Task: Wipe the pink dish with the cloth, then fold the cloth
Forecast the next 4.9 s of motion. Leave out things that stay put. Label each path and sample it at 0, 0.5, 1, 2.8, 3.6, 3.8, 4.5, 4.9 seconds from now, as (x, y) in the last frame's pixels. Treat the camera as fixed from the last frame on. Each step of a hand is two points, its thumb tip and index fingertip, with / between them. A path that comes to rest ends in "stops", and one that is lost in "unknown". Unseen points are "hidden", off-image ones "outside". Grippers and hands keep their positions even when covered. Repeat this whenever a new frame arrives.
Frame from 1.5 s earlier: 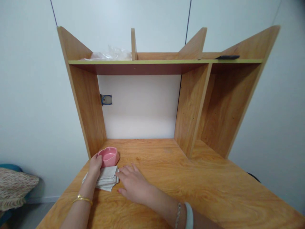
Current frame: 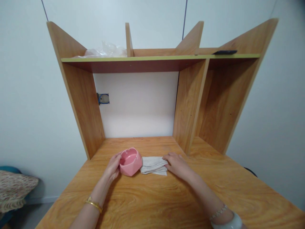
pink faceted dish: (131, 162) (132, 163) (133, 164) (146, 154) (146, 159) (145, 161) (148, 155) (149, 160)
light grey cloth: (154, 165) (168, 147) (184, 142) (165, 164) (172, 164) (166, 168) (164, 170) (178, 165)
left hand: (126, 156)/(128, 153) (126, 156)/(128, 153) (128, 156)/(129, 153) (148, 164)/(140, 149) (147, 170)/(142, 151) (145, 169)/(138, 149) (153, 167)/(142, 150) (151, 171)/(146, 152)
right hand: (168, 164)/(163, 161) (186, 133)/(182, 130) (180, 123)/(174, 120) (152, 161)/(152, 153) (155, 157)/(162, 145) (152, 160)/(156, 150) (153, 161)/(159, 147) (157, 155)/(166, 142)

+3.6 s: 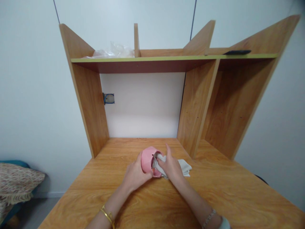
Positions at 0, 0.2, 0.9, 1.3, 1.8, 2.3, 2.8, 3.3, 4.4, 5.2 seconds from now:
pink faceted dish: (150, 160) (149, 163) (152, 156) (153, 161) (151, 163) (150, 165) (151, 161) (150, 167) (151, 161) (152, 159)
light grey cloth: (177, 167) (170, 171) (168, 173) (182, 168) (176, 166) (176, 165) (176, 165) (176, 164) (176, 167) (177, 167)
left hand: (151, 172)/(146, 152) (149, 171)/(142, 150) (157, 169)/(146, 151) (154, 173)/(150, 154) (152, 173)/(145, 152) (149, 173)/(144, 153) (154, 173)/(144, 150) (149, 174)/(146, 151) (150, 174)/(146, 154) (152, 168)/(143, 150)
right hand: (158, 159)/(166, 147) (156, 162)/(159, 151) (156, 163)/(163, 149) (161, 157)/(170, 144) (156, 165)/(164, 151) (158, 162)/(162, 149) (159, 162)/(166, 150) (158, 164)/(162, 147) (159, 160)/(167, 147) (162, 158)/(167, 147)

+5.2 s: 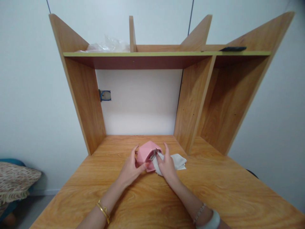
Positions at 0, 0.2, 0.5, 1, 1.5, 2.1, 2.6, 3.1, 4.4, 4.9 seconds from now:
pink faceted dish: (148, 155) (150, 153) (148, 154) (146, 160) (146, 165) (149, 153) (148, 159) (146, 160) (149, 164) (150, 153)
left hand: (148, 164)/(139, 146) (152, 169)/(143, 150) (149, 169)/(144, 152) (145, 168)/(140, 152) (146, 170)/(141, 151) (152, 167)/(141, 147) (148, 168)/(142, 149) (146, 164)/(138, 145) (150, 172)/(145, 152) (151, 166)/(138, 146)
right hand: (158, 154)/(163, 143) (158, 153)/(163, 143) (154, 155)/(163, 144) (154, 158)/(160, 142) (154, 161)/(157, 143) (157, 154)/(163, 142) (156, 156)/(165, 143) (155, 157)/(160, 143) (157, 158)/(162, 139) (160, 152)/(167, 140)

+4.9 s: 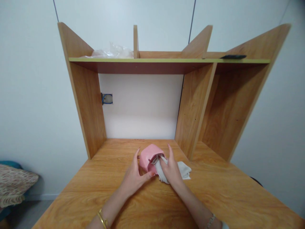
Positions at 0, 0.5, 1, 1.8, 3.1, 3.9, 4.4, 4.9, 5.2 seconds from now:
pink faceted dish: (151, 158) (150, 159) (149, 167) (149, 157) (151, 157) (150, 170) (149, 161) (149, 161) (149, 165)
light grey cloth: (174, 170) (171, 174) (180, 173) (169, 178) (170, 177) (182, 178) (177, 178) (173, 179) (180, 179)
left hand: (153, 172)/(139, 150) (152, 173)/(144, 153) (146, 174)/(142, 157) (152, 172)/(144, 162) unknown
right hand: (161, 158)/(168, 145) (156, 160)/(165, 148) (156, 161)/(163, 146) (156, 160)/(162, 148) (160, 158)/(165, 146) (157, 163)/(161, 146) (160, 160)/(164, 146) (158, 161)/(165, 148) (159, 159)/(166, 145)

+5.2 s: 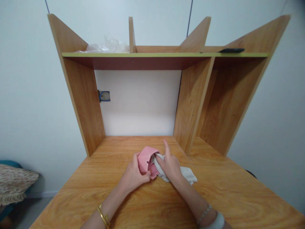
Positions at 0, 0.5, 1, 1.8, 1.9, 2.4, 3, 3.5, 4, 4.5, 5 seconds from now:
pink faceted dish: (148, 161) (141, 156) (139, 151) (141, 150) (143, 151) (162, 148) (176, 151) stops
light grey cloth: (178, 173) (167, 167) (169, 173) (149, 186) (149, 186) (149, 186) (149, 186) (149, 186) (148, 186) (150, 178) (151, 171)
left hand: (150, 172)/(144, 156) (137, 156)/(133, 156) (134, 151)/(131, 155) (140, 154)/(134, 152) (142, 156)/(136, 152) (139, 156)/(139, 151) (139, 159)/(141, 156) (139, 160)/(140, 160) (137, 160)/(136, 165) (128, 156)/(128, 150) (122, 159)/(121, 153)
right hand: (157, 155)/(165, 141) (164, 152)/(171, 142) (167, 159)/(170, 157) (151, 152)/(151, 150) (150, 153)/(150, 152) (172, 148)/(170, 140) (184, 148)/(183, 143) (185, 148)/(185, 144) (158, 172)/(166, 178) (167, 173)/(165, 172) unknown

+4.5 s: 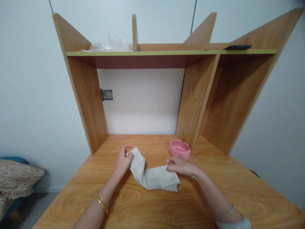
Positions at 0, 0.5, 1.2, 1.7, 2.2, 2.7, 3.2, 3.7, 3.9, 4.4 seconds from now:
light grey cloth: (152, 176) (154, 169) (154, 167) (152, 166) (140, 167) (139, 167) (142, 166) (141, 165) (141, 167) (170, 170)
left hand: (130, 154)/(131, 148) (125, 157)/(124, 151) (141, 171)/(150, 169) (128, 158)/(131, 159) (123, 158)/(127, 161) (123, 155)/(127, 156) (131, 154)/(130, 158) (132, 159)/(131, 160) stops

